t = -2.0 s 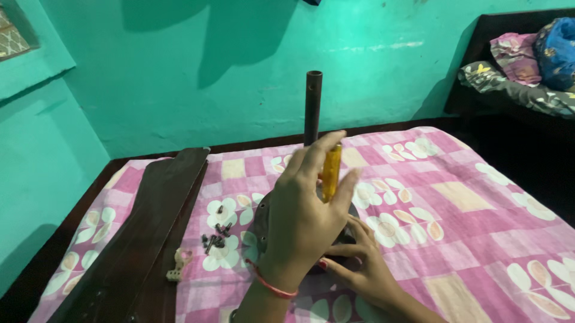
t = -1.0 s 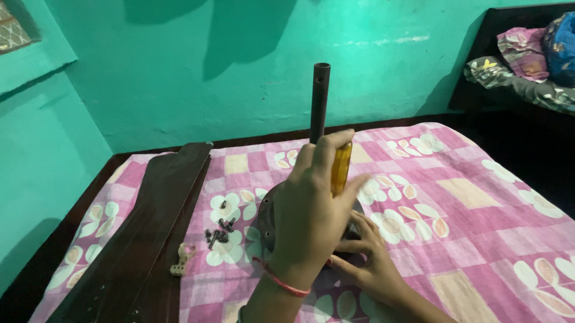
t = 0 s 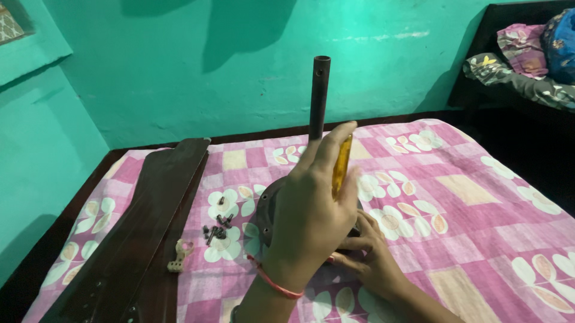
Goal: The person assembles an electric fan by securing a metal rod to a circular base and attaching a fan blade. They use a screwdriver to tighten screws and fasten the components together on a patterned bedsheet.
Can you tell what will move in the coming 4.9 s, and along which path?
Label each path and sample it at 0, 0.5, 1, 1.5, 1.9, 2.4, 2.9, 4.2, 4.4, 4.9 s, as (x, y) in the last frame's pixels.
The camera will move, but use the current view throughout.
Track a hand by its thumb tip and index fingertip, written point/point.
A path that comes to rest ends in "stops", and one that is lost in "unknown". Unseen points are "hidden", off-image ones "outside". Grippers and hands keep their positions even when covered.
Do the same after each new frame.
yellow-handled screwdriver: (339, 179) (335, 176) (338, 165) (332, 174) (326, 175) (327, 174) (339, 178) (332, 174) (325, 227) (278, 286)
left hand: (359, 168)/(351, 120) (347, 174)/(342, 126) (350, 162)/(349, 111) (347, 176)/(339, 124) (343, 175)/(335, 121) (344, 174)/(339, 121) (354, 184)/(357, 127) (347, 182)/(323, 125) (334, 253)/(335, 219) (269, 265)/(266, 252)
right hand: (328, 261)/(326, 245) (330, 261)/(325, 245) (330, 261)/(324, 246) (328, 260)/(324, 243) (327, 264)/(323, 248) (327, 271)/(322, 249) (326, 269)/(320, 249) (325, 267)/(320, 247) (323, 265)/(323, 245) (325, 274)/(310, 253)

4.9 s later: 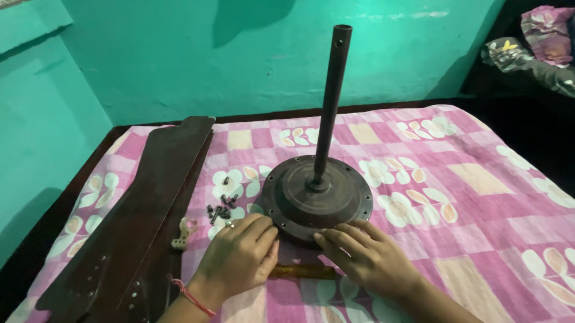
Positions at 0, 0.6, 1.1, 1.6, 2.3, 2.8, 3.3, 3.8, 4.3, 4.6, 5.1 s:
yellow-handled screwdriver: (289, 271) (289, 271) (289, 271) (289, 271) (289, 271) (289, 271) (289, 271) (289, 271) (289, 271) (254, 245) (283, 246)
small dark screw: hidden hidden hidden hidden hidden hidden hidden hidden hidden (320, 222) (333, 230)
left hand: (274, 244)/(271, 231) (300, 249)/(306, 237) (271, 234)/(279, 220) (272, 236)/(282, 218) (239, 207)/(241, 195) (180, 200)/(183, 193) (186, 199)/(189, 194) (193, 195)/(194, 189) (263, 249)/(262, 244) (288, 274)/(285, 259) (290, 275)/(289, 260)
right hand: (331, 254)/(317, 233) (367, 232)/(361, 216) (348, 245)/(336, 230) (348, 247)/(342, 227) (306, 232)/(306, 216) (222, 200)/(216, 201) (243, 182)/(228, 178) (222, 187)/(219, 181) (262, 195)/(253, 185) (332, 220)/(322, 210) (346, 232)/(334, 221)

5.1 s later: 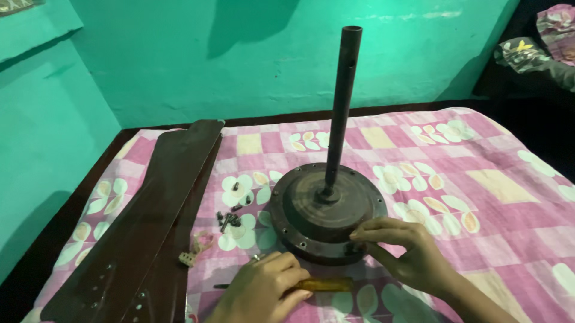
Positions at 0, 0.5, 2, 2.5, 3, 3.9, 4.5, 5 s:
yellow-handled screwdriver: (310, 284) (290, 232) (370, 162) (377, 165) (390, 165) (361, 159) (365, 165) (376, 161)
left hand: (307, 295)/(305, 279) (296, 248)/(293, 230) (383, 174)/(391, 100) (401, 175)/(397, 101) (408, 177)/(413, 107) (381, 160)/(377, 93) (389, 166)/(383, 105) (393, 169)/(398, 103)

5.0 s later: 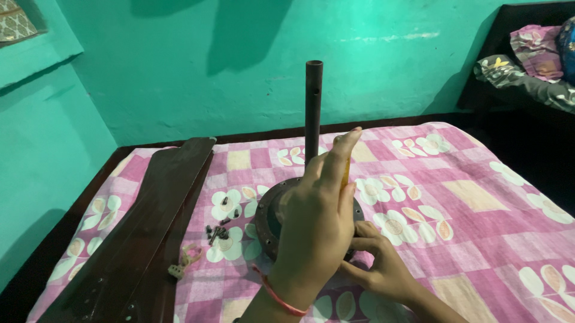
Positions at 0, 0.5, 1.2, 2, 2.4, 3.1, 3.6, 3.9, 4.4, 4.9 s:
yellow-handled screwdriver: (346, 176) (350, 179) (346, 181) (346, 177) (350, 178) (345, 180) (350, 181) (351, 189) (344, 186) (337, 183)
left hand: (354, 184)/(352, 127) (367, 188)/(357, 130) (360, 190)/(350, 129) (357, 185)/(353, 127) (364, 191)/(359, 133) (362, 188)/(348, 127) (360, 189)/(358, 129) (365, 192)/(361, 134) (360, 191)/(355, 137) (354, 188)/(343, 135)

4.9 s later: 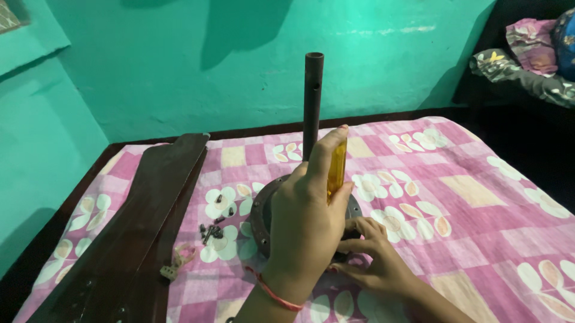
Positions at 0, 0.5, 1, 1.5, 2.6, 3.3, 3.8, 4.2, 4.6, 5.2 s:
yellow-handled screwdriver: (335, 178) (343, 179) (325, 283) (299, 277) stops
beige plastic clip with wire connector: (176, 263) (176, 263) (176, 263) (176, 263) (176, 263) (179, 245) (211, 228) (303, 231) (310, 210) (314, 199)
left hand: (351, 183)/(339, 129) (366, 186)/(355, 118) (313, 296)/(325, 260) (303, 213)/(277, 179) (226, 185)/(224, 184) (178, 270)/(176, 249) (197, 225)/(209, 222) (286, 227)/(293, 225) (303, 223)/(307, 205) (303, 210)/(298, 191)
right hand: (336, 270)/(330, 250) (335, 267)/(336, 239) (355, 226)/(360, 209) (349, 226)/(351, 212) (248, 216)/(245, 208) (198, 239)/(203, 237) (243, 219)/(236, 208) (332, 205)/(329, 196) (338, 209)/(336, 197) (318, 227)/(316, 216)

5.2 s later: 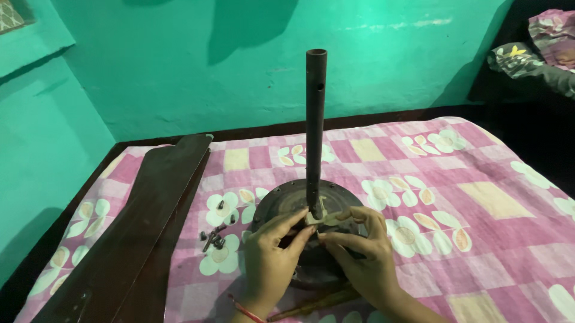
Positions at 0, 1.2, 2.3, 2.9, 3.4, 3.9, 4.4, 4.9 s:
yellow-handled screwdriver: (310, 306) (310, 306) (310, 306) (310, 306) (310, 306) (302, 311) outside (366, 276)
beige plastic clip with wire connector: (323, 216) (321, 212) (319, 206) (317, 206) (318, 207) stops
left hand: (311, 229)/(306, 207) (308, 226)/(304, 208) (306, 216)/(298, 204) stops
right hand: (329, 246)/(326, 235) (328, 226)/(348, 205) (327, 217)/(324, 194) (322, 219)/(322, 197) (339, 213)/(348, 184) outside/(328, 298) outside/(364, 319) (382, 293)/(380, 279)

